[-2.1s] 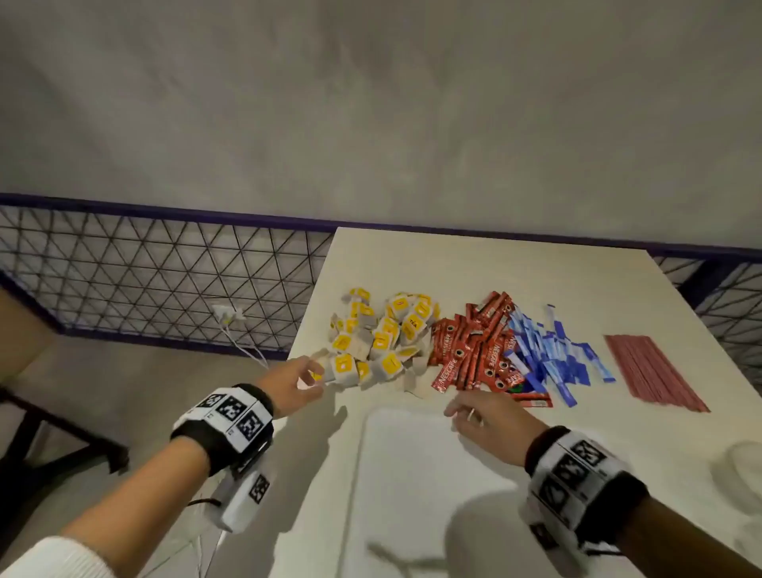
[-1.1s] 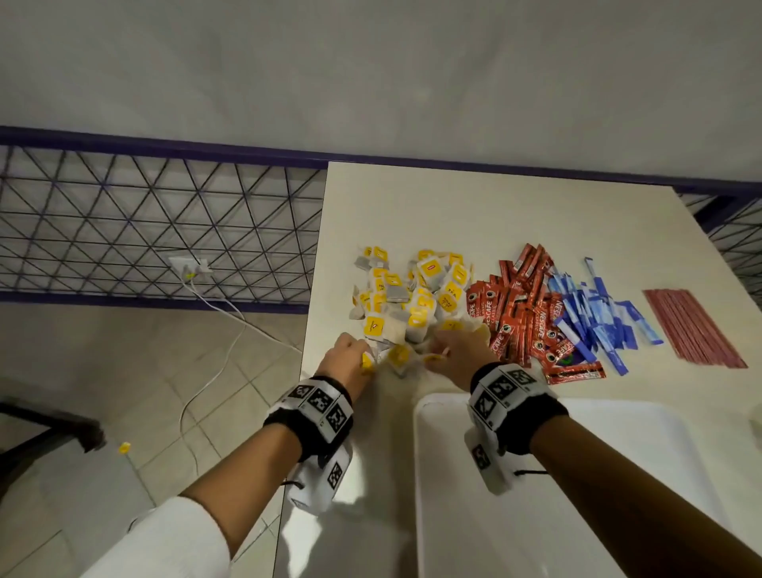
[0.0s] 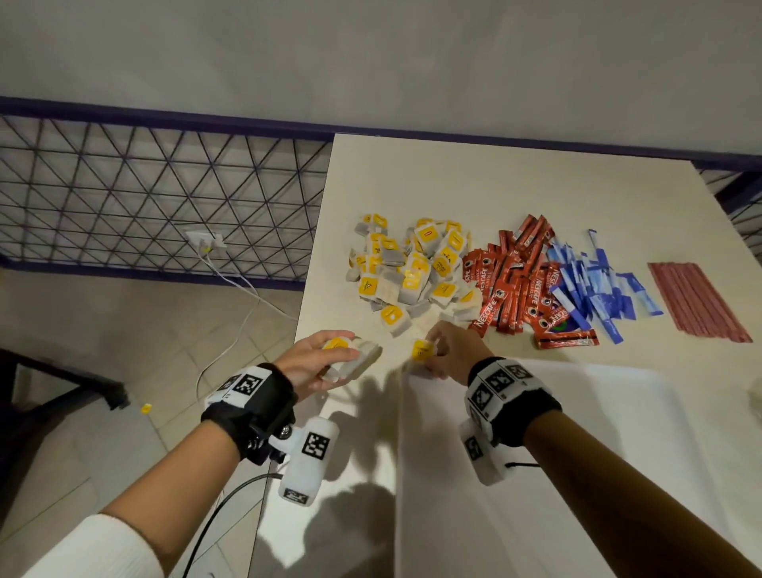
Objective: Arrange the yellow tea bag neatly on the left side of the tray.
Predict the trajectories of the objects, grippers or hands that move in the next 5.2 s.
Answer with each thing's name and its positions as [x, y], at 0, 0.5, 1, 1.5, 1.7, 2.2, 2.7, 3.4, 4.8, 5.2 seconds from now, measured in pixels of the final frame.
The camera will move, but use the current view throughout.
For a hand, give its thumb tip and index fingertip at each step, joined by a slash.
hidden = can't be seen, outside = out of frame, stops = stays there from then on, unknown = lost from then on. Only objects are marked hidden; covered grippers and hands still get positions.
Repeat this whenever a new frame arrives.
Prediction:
yellow-tagged tea bag: hidden hidden hidden hidden [435, 369] [434, 364] [431, 391] [409, 357] [419, 373] [420, 367]
small bunch of yellow-tagged tea bags: [351, 358] [371, 365] [372, 368] [398, 366] [403, 370] [399, 383] [382, 384] [364, 400] [382, 404] [359, 386]
left hand: [357, 355]/[358, 336] [373, 359]/[375, 343] [378, 361]/[378, 345] [413, 367]/[422, 342] [413, 367]/[421, 337] [423, 383]/[426, 364] [397, 367]/[405, 349] [395, 366]/[403, 380] [403, 383]/[405, 388] [377, 363]/[374, 376]
right hand: [424, 358]/[427, 343] [428, 352]/[427, 355] [424, 347]/[418, 339] [425, 358]/[426, 369] [438, 373]/[438, 368] [442, 372]/[436, 350] [450, 388]/[427, 379] [404, 368]/[400, 336] [427, 359]/[423, 360] [427, 356]/[425, 359]

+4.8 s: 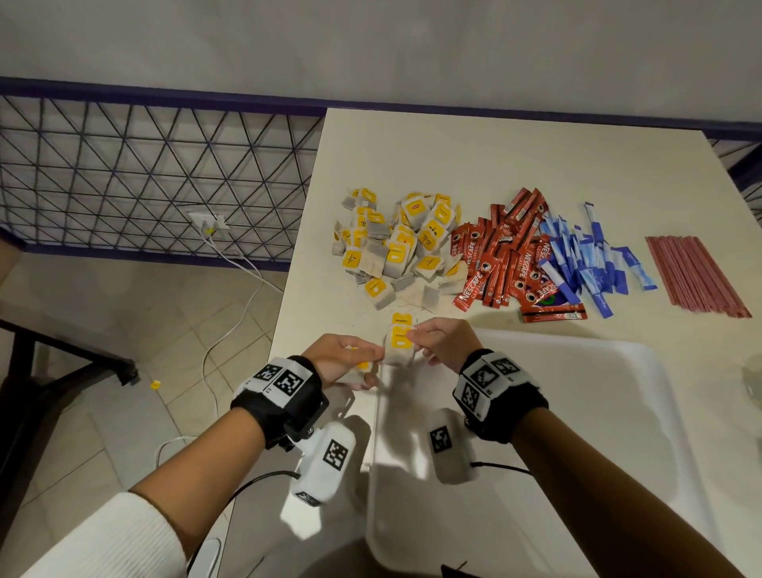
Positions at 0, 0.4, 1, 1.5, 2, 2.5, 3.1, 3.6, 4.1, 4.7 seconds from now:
yellow-tagged tea bag: hidden hidden hidden hidden hidden [369, 349] [381, 365] [382, 385] [387, 361] [393, 364]
small bunch of yellow-tagged tea bags: [361, 373] [338, 355] [364, 367] [357, 359] [354, 349] [354, 363] [359, 376] hidden hidden hidden
left hand: [382, 353]/[384, 358] [357, 334]/[353, 346] [397, 351]/[393, 358] [380, 347]/[380, 349] [378, 319]/[370, 327] [380, 299]/[386, 313] [384, 354]/[379, 357] [379, 381]/[377, 378] [384, 354]/[370, 358] [392, 364]/[380, 363]
right hand: [408, 330]/[406, 332] [409, 328]/[407, 331] [412, 328]/[411, 330] [409, 328]/[408, 332] [408, 317]/[417, 316] [367, 345]/[375, 335] [393, 359]/[399, 355] [409, 342]/[409, 342] [405, 378]/[387, 373] [401, 363]/[409, 363]

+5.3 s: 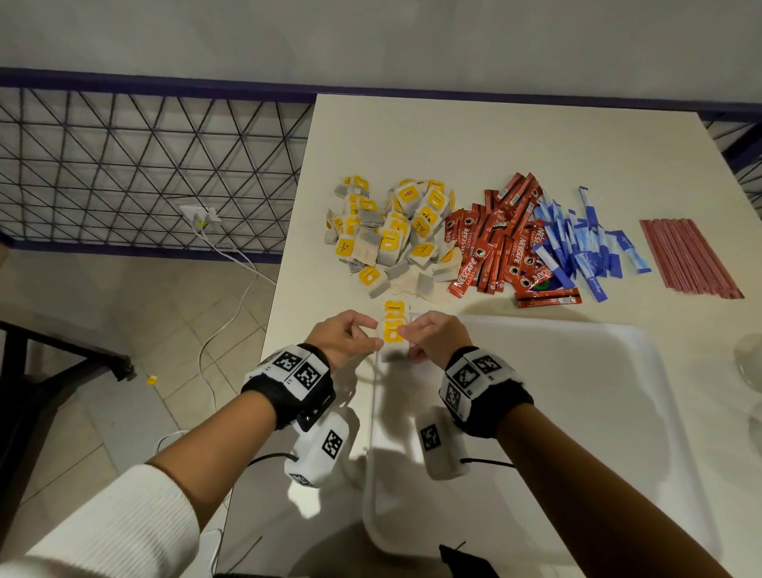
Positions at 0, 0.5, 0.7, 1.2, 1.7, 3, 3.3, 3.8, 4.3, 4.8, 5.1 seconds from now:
small bunch of yellow-tagged tea bags: hidden hidden hidden [380, 342] [431, 366] [394, 361] [389, 352] stops
left hand: [382, 339]/[377, 325] [381, 338]/[375, 319] [382, 312]/[375, 319] [392, 333]/[403, 298] [407, 344]/[412, 318] [379, 373]/[379, 358] [374, 366]/[372, 354] [387, 349]/[370, 323] [348, 250]/[331, 256] [373, 250]/[352, 260] [361, 257]/[350, 255]
right hand: [396, 327]/[406, 333] [400, 324]/[401, 328] [407, 318]/[408, 326] [387, 344]/[386, 313] [415, 358]/[412, 350] [388, 351]/[404, 347] [385, 346]/[404, 345] [406, 323]/[405, 328] [394, 258]/[398, 266] [370, 286]/[384, 280] [377, 271]/[394, 269]

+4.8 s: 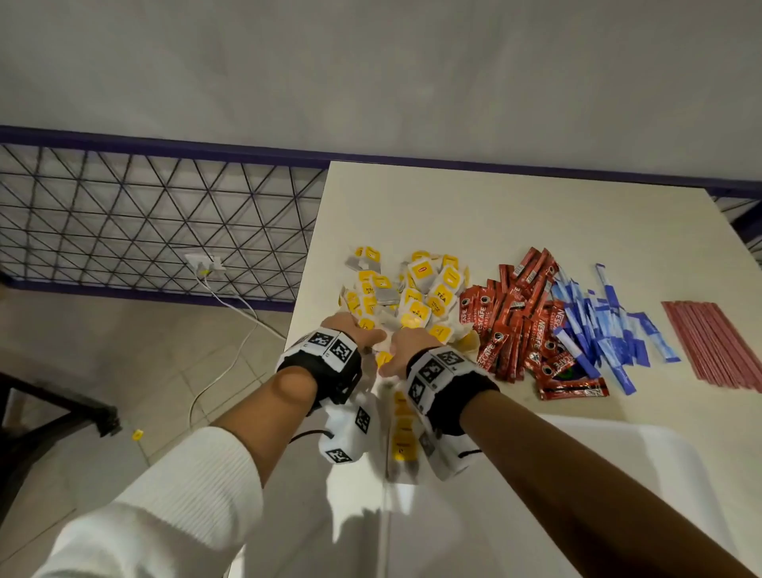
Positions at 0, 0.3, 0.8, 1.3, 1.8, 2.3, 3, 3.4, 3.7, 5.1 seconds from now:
yellow-tagged tea bag: [385, 360] [399, 363] [400, 357] [379, 454] [405, 487] [405, 503] [404, 514] [408, 503] [408, 495] [404, 495]
bunch of yellow-tagged tea bags: [367, 325] [361, 335] [348, 368] [341, 478] [332, 507] [342, 513] [342, 507] [357, 531] [358, 550] [345, 523]
left hand: [384, 330]/[362, 341] [372, 339]/[360, 338] [362, 378]/[356, 361] [369, 420]/[377, 448] [378, 467]/[383, 463] [396, 491]/[389, 500] [387, 484]/[399, 469] [391, 506]/[392, 521] [405, 539]/[406, 533] [380, 521]/[387, 507]
right hand: [381, 370]/[395, 362] [390, 359]/[408, 359] [395, 351]/[405, 358] [369, 443]/[382, 450] [397, 476]/[399, 478] [392, 507]/[402, 481] [403, 495]/[408, 496] [414, 483]/[418, 489] [410, 475]/[418, 476] [406, 470]/[417, 482]

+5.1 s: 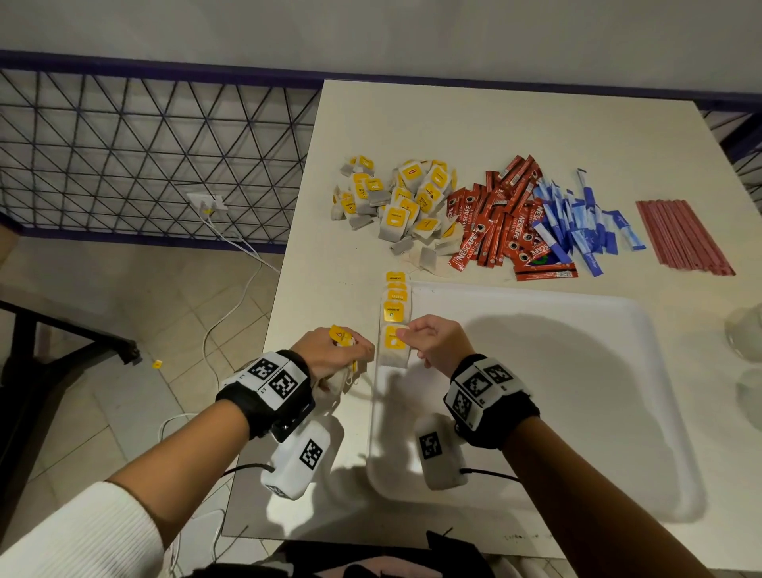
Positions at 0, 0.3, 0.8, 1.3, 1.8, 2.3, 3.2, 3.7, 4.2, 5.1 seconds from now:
yellow-tagged tea bag: [394, 346] [393, 341] [394, 329] [395, 329] hidden hidden hidden hidden hidden hidden
bunch of yellow-tagged tea bags: [344, 360] [355, 355] [352, 344] [358, 342] [358, 337] [350, 341] [332, 387] [320, 367] [334, 356] [341, 343]
yellow-tagged tea bag: hidden hidden hidden hidden [387, 333] [396, 337] [391, 380] [387, 375] [391, 343] [389, 355]
yellow-tagged tea bag: hidden hidden hidden hidden hidden hidden hidden [349, 376] [367, 356] [376, 336]
left hand: [373, 354]/[379, 352] [385, 349]/[391, 335] [383, 335]/[381, 340] [391, 342]/[381, 344] [398, 339]/[396, 319] [374, 332]/[386, 320] [342, 413]/[341, 385] [342, 367]/[333, 363] [363, 348]/[354, 348] [385, 329]/[388, 335]
right hand: [395, 329]/[405, 334] [395, 327]/[400, 331] [397, 318]/[406, 322] [396, 304]/[411, 307] [386, 305]/[390, 307] [400, 333]/[408, 316] [404, 359]/[400, 346] [391, 350]/[392, 344] [390, 322]/[390, 318] [382, 329]/[384, 324]

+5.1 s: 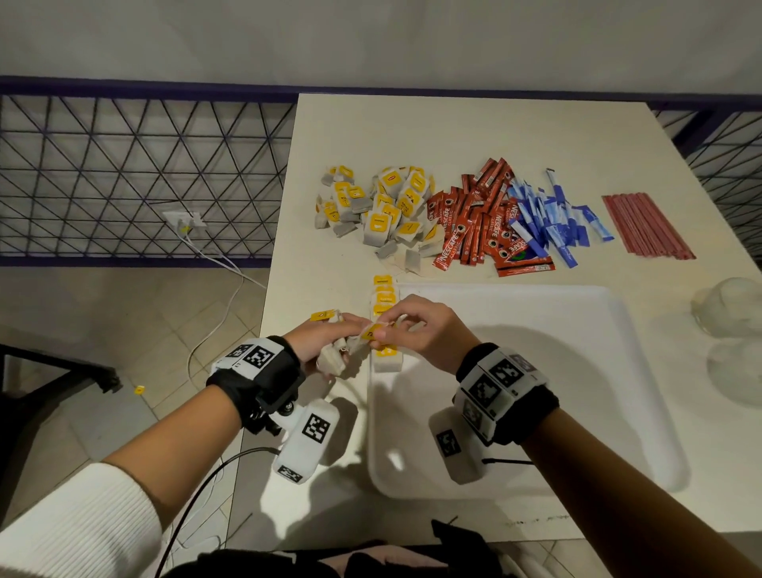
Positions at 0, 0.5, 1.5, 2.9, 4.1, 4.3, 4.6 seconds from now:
bunch of yellow-tagged tea bags: [335, 347] [329, 350] [348, 342] [336, 351] [350, 356] [340, 356] [321, 361]
yellow-tagged tea bag: [368, 337] [391, 387] [386, 361] [385, 359] hidden hidden hidden
left hand: [377, 330]/[380, 335] [361, 345]/[368, 348] [379, 338]/[370, 344] [371, 343]/[369, 349] [361, 314]/[378, 328] [345, 317]/[368, 327] [328, 331]/[342, 334]
right hand: [374, 330]/[375, 325] [384, 379]/[393, 378] [387, 364]/[402, 348] [377, 378]/[398, 362] [365, 345]/[377, 350] [368, 345]/[376, 344] [376, 325]/[387, 327]

